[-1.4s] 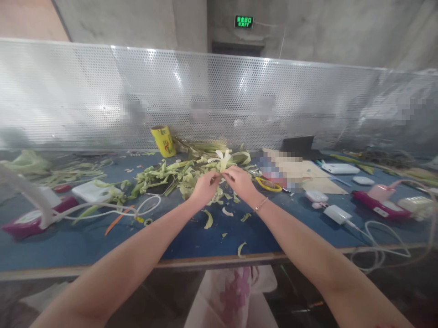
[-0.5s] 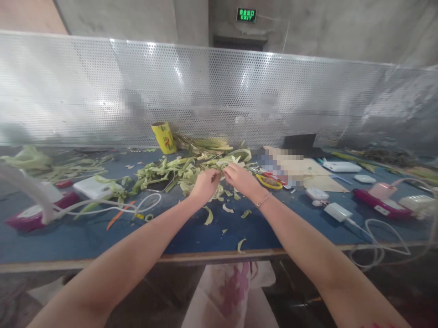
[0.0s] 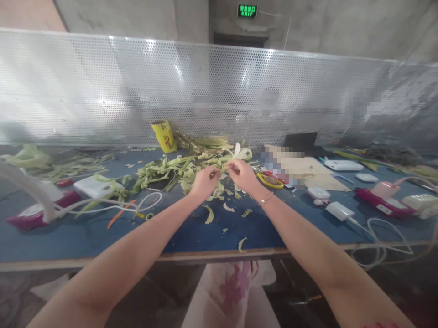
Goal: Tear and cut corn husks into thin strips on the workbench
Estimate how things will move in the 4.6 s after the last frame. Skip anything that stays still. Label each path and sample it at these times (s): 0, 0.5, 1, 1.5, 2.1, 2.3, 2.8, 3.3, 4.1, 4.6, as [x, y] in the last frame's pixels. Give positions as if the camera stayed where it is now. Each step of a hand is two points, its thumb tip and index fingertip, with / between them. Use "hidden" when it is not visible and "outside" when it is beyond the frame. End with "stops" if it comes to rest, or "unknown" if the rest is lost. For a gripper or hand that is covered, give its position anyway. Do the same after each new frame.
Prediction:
pale green corn husk bundle: [233, 159] [227, 162] [226, 160] [231, 160] [225, 157] [228, 157] [232, 158] [228, 160] [224, 162] [220, 159]

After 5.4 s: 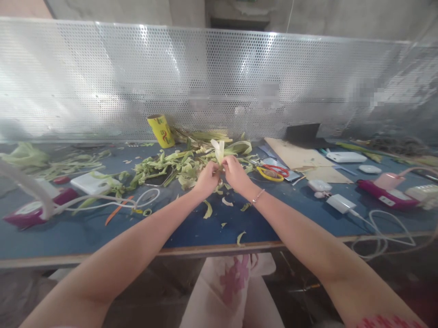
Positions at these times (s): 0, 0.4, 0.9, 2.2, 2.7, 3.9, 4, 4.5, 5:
left hand: [221, 174]/[219, 171] [222, 173]/[218, 170] [224, 168]/[220, 171] [220, 164]/[219, 168] [222, 163]/[219, 170] [221, 168]/[222, 173] stops

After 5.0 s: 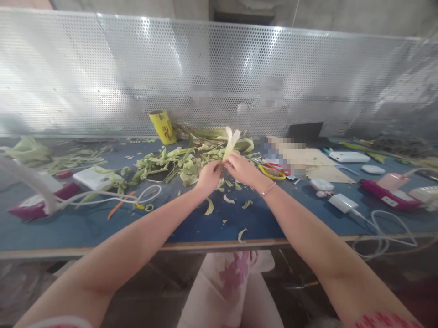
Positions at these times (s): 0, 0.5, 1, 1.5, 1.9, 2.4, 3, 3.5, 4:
pale green corn husk bundle: [229, 149] [227, 150] [225, 154] [226, 156] [224, 155] [222, 166] [221, 168] [221, 166] [221, 164]
left hand: [222, 168]/[227, 169] [227, 164]/[225, 166] [225, 165]/[226, 165] [229, 167]/[226, 170] [226, 164]/[221, 165] [226, 162]/[222, 161] [227, 162]/[224, 163] [225, 159]/[220, 163] [222, 160]/[216, 164]
right hand: [226, 164]/[224, 167] [225, 160]/[222, 162] [226, 164]/[219, 165] [225, 165]/[224, 170] [223, 163]/[219, 165] [224, 161]/[220, 163] [224, 158]/[219, 161] [226, 158]/[221, 157] [226, 163]/[227, 165]

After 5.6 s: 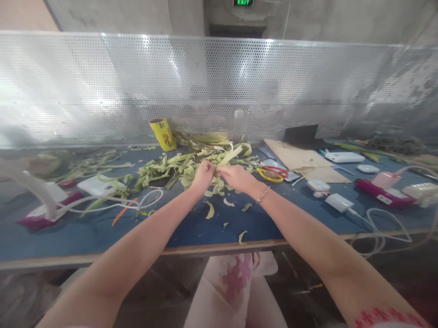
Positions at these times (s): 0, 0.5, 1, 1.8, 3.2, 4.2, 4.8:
pale green corn husk bundle: [225, 160] [223, 158] [222, 152] [222, 161] [217, 170] [219, 170] [221, 171]

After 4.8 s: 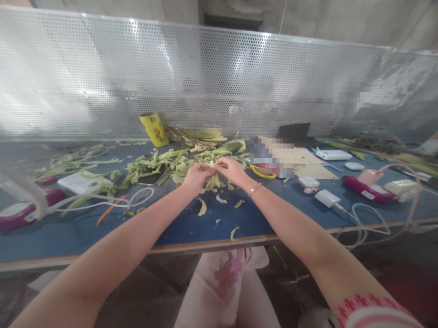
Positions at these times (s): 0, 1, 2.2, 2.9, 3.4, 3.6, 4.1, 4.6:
left hand: [216, 171]/[208, 167] [217, 172]/[210, 167] [220, 171]/[209, 167] [218, 172]/[209, 167] [216, 172]/[208, 168] [218, 173]/[210, 169] [218, 176]/[216, 172] [217, 164]/[213, 167]

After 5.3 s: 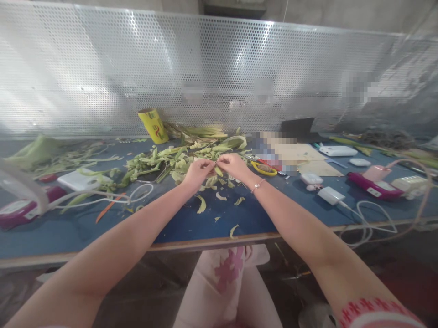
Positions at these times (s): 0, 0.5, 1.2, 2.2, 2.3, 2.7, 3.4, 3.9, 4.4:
pale green corn husk bundle: [217, 168] [220, 166] [220, 168] [217, 169] [216, 169] [213, 170] [211, 169] [213, 176] [212, 178]

